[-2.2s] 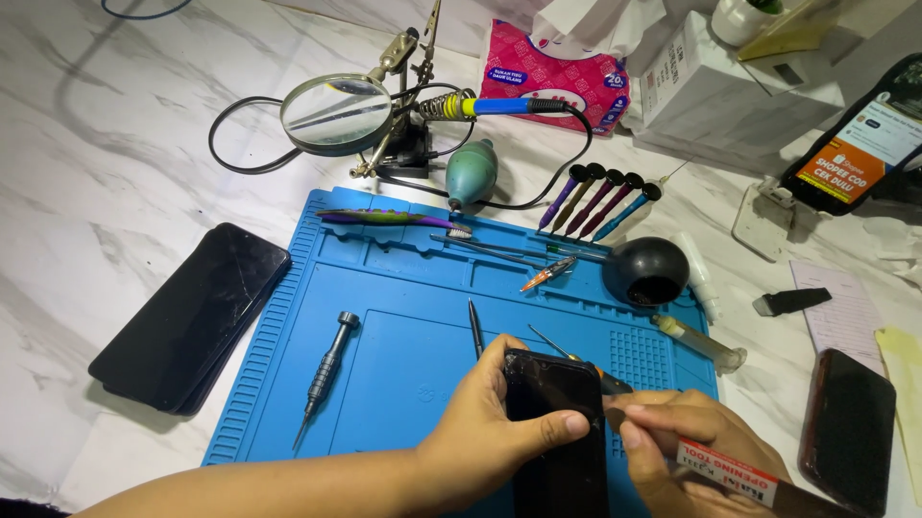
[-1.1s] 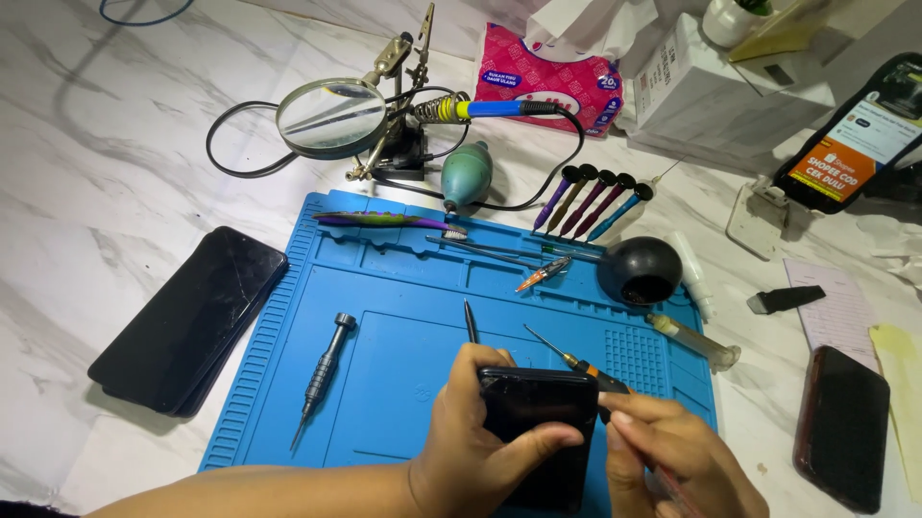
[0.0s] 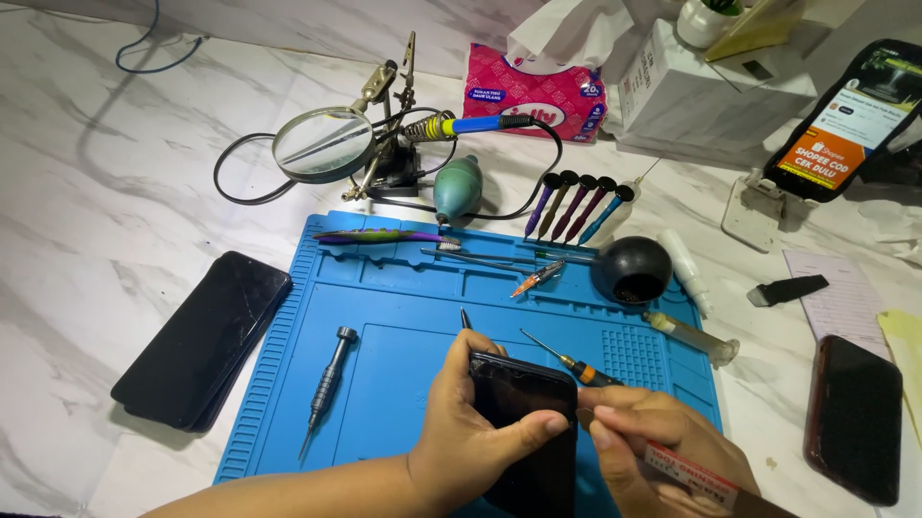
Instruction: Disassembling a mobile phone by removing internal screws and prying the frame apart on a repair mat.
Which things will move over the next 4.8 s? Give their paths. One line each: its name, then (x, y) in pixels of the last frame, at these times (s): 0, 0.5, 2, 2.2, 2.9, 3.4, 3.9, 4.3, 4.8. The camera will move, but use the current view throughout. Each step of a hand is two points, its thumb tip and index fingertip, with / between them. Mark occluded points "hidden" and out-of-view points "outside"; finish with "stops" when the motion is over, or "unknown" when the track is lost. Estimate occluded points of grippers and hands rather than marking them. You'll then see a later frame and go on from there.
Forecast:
black smartphone with loose screen: (530, 426) (520, 416) (526, 373) (530, 374) (555, 464) (565, 461) (561, 457) (493, 382) (503, 406)
flat metal opening tool with red and white label: (689, 475) (674, 459) (669, 315) (674, 312) (717, 415) (782, 487) (780, 490) (690, 422) (726, 430)
left hand: (559, 416)/(509, 368) (552, 404)/(486, 359) (563, 344)/(502, 301) (563, 345)/(502, 306) (540, 409)/(602, 343) (503, 480)/(589, 426) (530, 462)/(589, 424) (463, 301)/(526, 309) (494, 357)/(556, 351)
right hand: (598, 427)/(588, 413) (583, 389)/(583, 386) (593, 297)/(599, 290) (597, 295)/(593, 292) (612, 380)/(617, 376) (625, 451)/(633, 457) (625, 454)/(625, 447) (603, 382)/(609, 378) (601, 378)/(607, 382)

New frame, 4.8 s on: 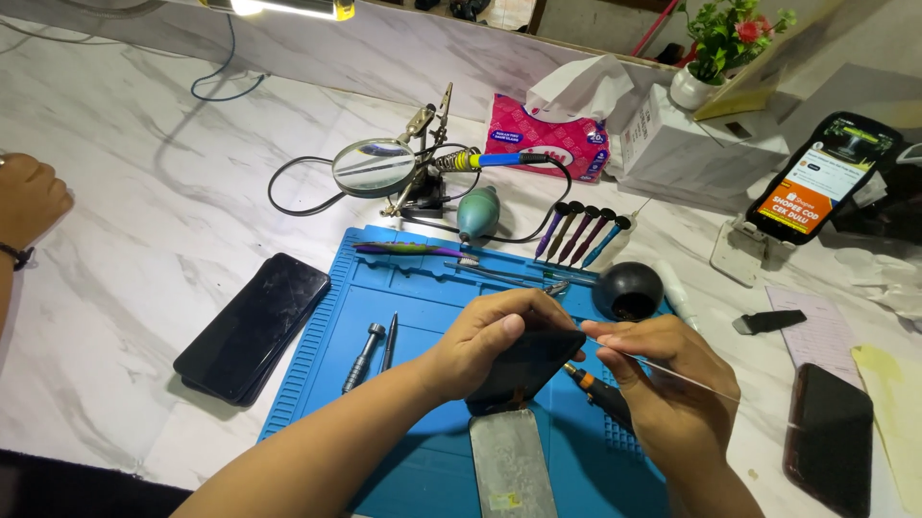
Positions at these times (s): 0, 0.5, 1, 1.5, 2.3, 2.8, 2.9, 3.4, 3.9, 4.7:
flat metal opening tool with red and white label: (694, 384) (700, 383) (669, 411) (587, 445) (598, 424) (674, 329) (667, 330) (664, 426) (663, 433) (682, 404)
left hand: (522, 322)/(566, 331) (524, 320)/(570, 336) (518, 321)/(558, 338) (521, 327)/(560, 345) (507, 318)/(544, 342) (517, 327)/(558, 336) (517, 328)/(555, 340) (517, 325)/(558, 348) (516, 327)/(560, 354) (524, 337)/(566, 358)
right hand: (601, 347)/(606, 351) (601, 354)/(606, 354) (590, 354)/(595, 359) (569, 362)/(571, 373) (568, 368)/(567, 363) (583, 333)/(585, 336) (580, 338)/(583, 339) (580, 380)/(574, 373) (566, 394)/(577, 380) (590, 386)/(590, 379)

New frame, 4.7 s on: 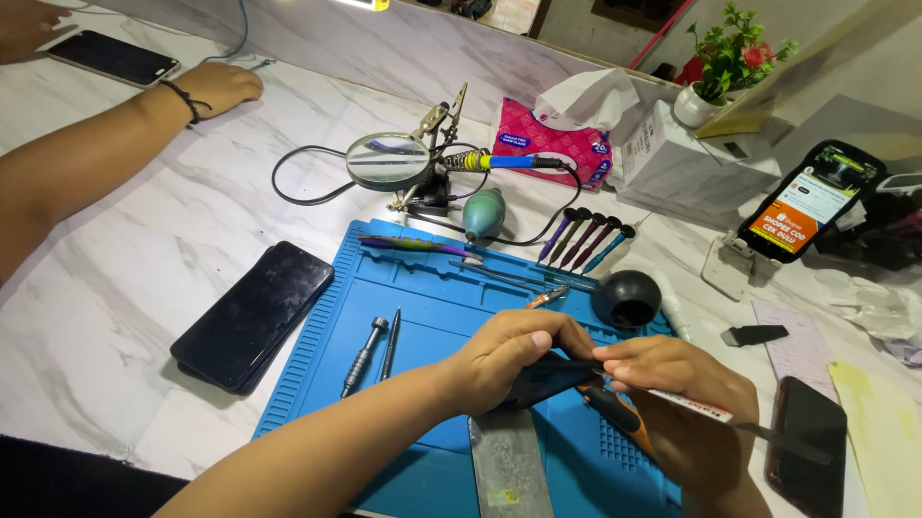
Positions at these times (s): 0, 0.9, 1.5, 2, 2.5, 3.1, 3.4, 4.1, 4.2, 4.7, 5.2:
black smartphone with loose screen: (542, 380) (545, 378) (551, 377) (540, 366) (548, 380) (532, 380) (533, 379) (526, 380) (528, 383) (532, 390) (520, 397)
flat metal opening tool with red and white label: (706, 411) (705, 416) (703, 413) (606, 432) (647, 352) (597, 448) (632, 380) (645, 401) (661, 403) (661, 465) (607, 459)
left hand: (551, 339)/(586, 362) (550, 328)/(582, 357) (550, 332)/(585, 356) (540, 315)/(569, 338) (548, 334)/(586, 358) (543, 338)/(583, 352) (542, 331)/(578, 351) (537, 323)/(578, 345) (540, 328)/(581, 353) (525, 330)/(577, 366) (516, 340)/(582, 373)
right hand: (613, 390)/(614, 383) (599, 404)/(619, 381) (621, 388)/(620, 379) (574, 364)/(577, 365) (594, 360)/(593, 360) (570, 361)/(569, 379) (573, 349)/(568, 365) (573, 365)/(576, 363) (570, 376)/(585, 370) (578, 402)/(615, 418) (549, 400)/(564, 416)

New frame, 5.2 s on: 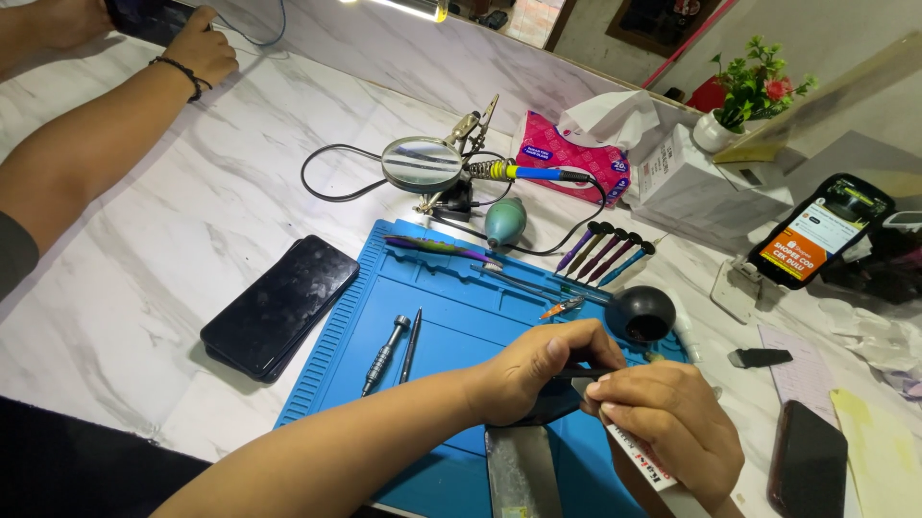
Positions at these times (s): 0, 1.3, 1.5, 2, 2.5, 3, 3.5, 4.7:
black smartphone with loose screen: (556, 397) (572, 397) (563, 398) (575, 403) (577, 403) (601, 403) (589, 391) (615, 396)
flat metal opening tool with red and white label: (644, 459) (632, 313) (628, 366) (679, 452) (749, 431) (724, 440) (699, 445) (679, 496)
left hand: (560, 341)/(613, 379) (589, 336)/(653, 313) (572, 330)/(603, 351) (590, 362)/(605, 371) (585, 351)/(590, 354) (608, 351)/(622, 368) (605, 347)/(603, 349) (600, 364)/(596, 359)
right hand: (587, 401)/(602, 417) (573, 354)/(581, 361) (583, 366)/(609, 380) (603, 411)/(622, 417) (657, 395)/(672, 391) (643, 405)/(657, 405) (631, 407)/(643, 414) (633, 421)/(644, 432)

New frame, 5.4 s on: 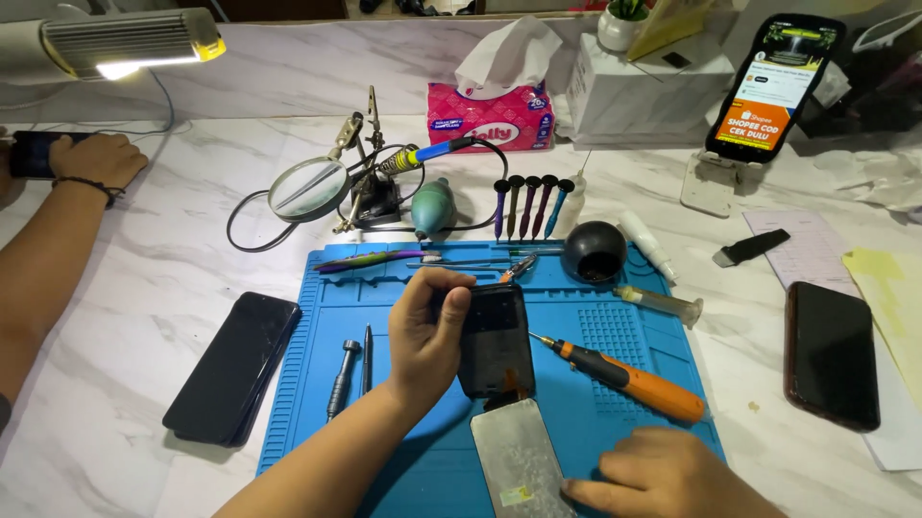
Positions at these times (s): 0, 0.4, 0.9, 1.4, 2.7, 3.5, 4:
black smartphone with loose screen: (494, 342) (505, 345) (505, 333) (483, 326) (474, 329) (462, 318) (461, 324)
flat metal opening tool with red and white label: hidden hidden (559, 285) (596, 300) (576, 338) (557, 380) (583, 360)
left hand: (461, 291)/(469, 286) (473, 293)/(498, 283) (502, 307)/(494, 263) (483, 292)/(480, 260) (477, 298)/(464, 263) (485, 311)/(439, 284) (486, 320)/(439, 294)
right hand: (593, 508)/(565, 488) (562, 516)/outside (550, 287)/(545, 283) (543, 290)/(539, 278) (516, 325)/(512, 322) (512, 333)/(508, 333) (510, 330)/(507, 323)

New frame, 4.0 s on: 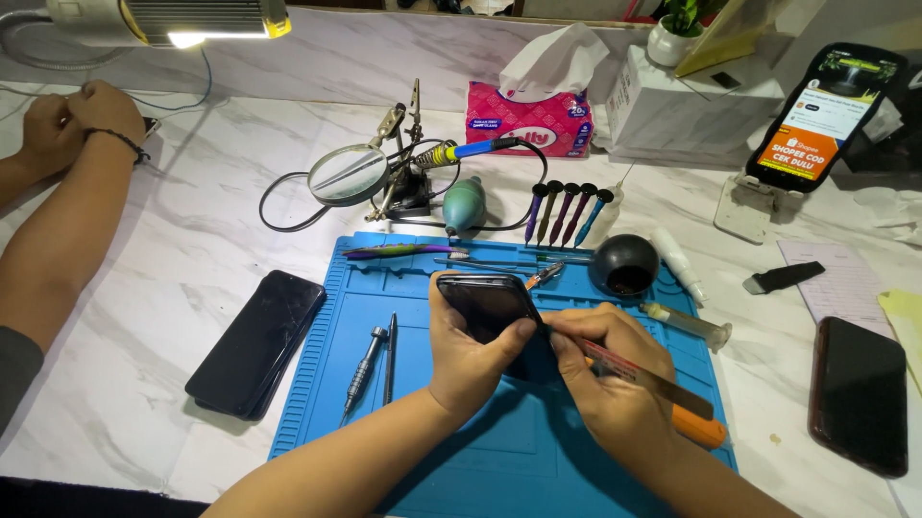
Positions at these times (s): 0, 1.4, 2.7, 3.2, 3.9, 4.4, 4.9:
black smartphone with loose screen: (501, 322) (487, 311) (482, 310) (485, 306) (482, 295) (478, 296) (468, 293)
flat metal opening tool with red and white label: (628, 371) (598, 417) (600, 395) (594, 373) (591, 354) (586, 361) (583, 379)
left hand: (528, 322)/(480, 290) (507, 306)/(461, 277) (505, 296)/(459, 271) (513, 294)/(459, 273) (487, 257)/(454, 257) (457, 260)/(452, 248) (485, 274)/(423, 246)
right hand: (555, 334)/(551, 326) (546, 355)/(541, 345) (540, 339)/(544, 336) (541, 330)/(535, 326) (535, 324)/(532, 325) (538, 344)/(531, 346) (527, 350)/(527, 349)

